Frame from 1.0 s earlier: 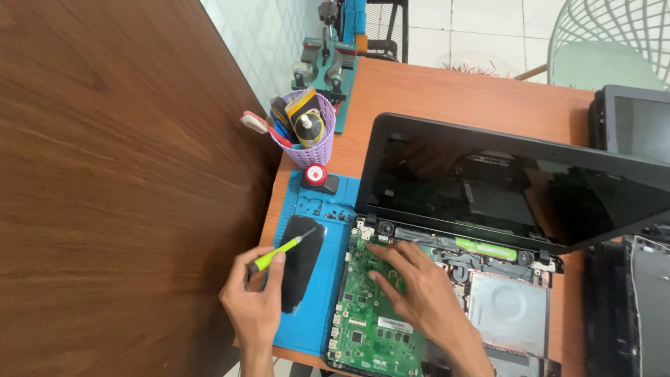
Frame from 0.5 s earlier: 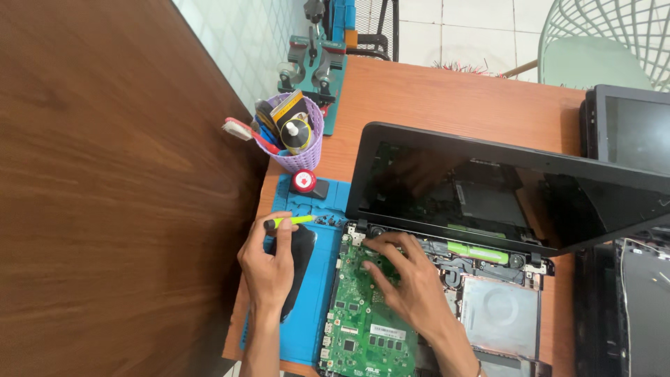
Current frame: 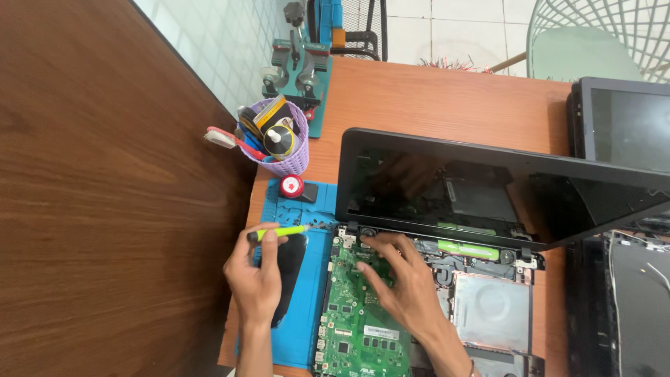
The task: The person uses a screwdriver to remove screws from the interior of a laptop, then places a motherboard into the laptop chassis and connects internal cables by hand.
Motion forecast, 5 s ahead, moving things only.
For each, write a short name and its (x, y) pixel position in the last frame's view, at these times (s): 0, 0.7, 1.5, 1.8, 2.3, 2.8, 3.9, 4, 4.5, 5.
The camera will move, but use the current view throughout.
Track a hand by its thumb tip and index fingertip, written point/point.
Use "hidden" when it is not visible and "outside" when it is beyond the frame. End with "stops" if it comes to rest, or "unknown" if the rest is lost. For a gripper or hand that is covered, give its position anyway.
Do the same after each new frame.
lime-green screwdriver: (283, 231) (296, 272) (257, 248) (269, 238) (286, 231) (279, 250) (294, 257) (298, 255) (325, 248) (341, 255)
left hand: (272, 232)/(275, 228) (283, 271)/(291, 264) (242, 251)/(251, 243) (257, 241)/(261, 235) (278, 233)/(279, 226) (264, 252)/(272, 244) (285, 256)/(287, 247) (290, 253)/(291, 245) (322, 247)/(317, 241) (346, 260)/(338, 258)
right hand: (360, 267)/(364, 240) (353, 275)/(352, 265) (322, 228)/(322, 213) (335, 244)/(336, 226) (349, 246)/(350, 231) (339, 257)/(342, 237) (349, 268)/(351, 243) (362, 266)/(363, 245) (368, 268)/(370, 246) (368, 266)/(367, 245)

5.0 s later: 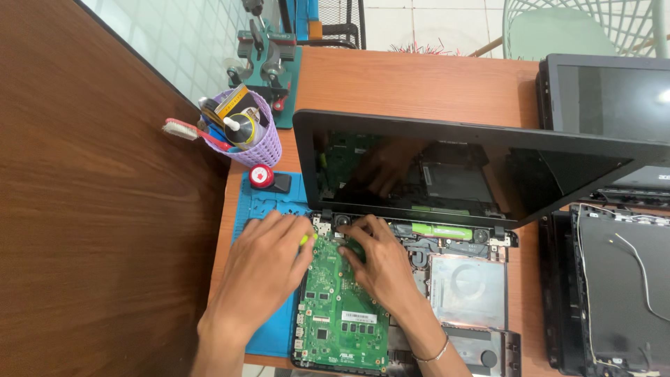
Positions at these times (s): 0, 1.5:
left hand: (312, 244)/(304, 242) (311, 243)/(318, 227)

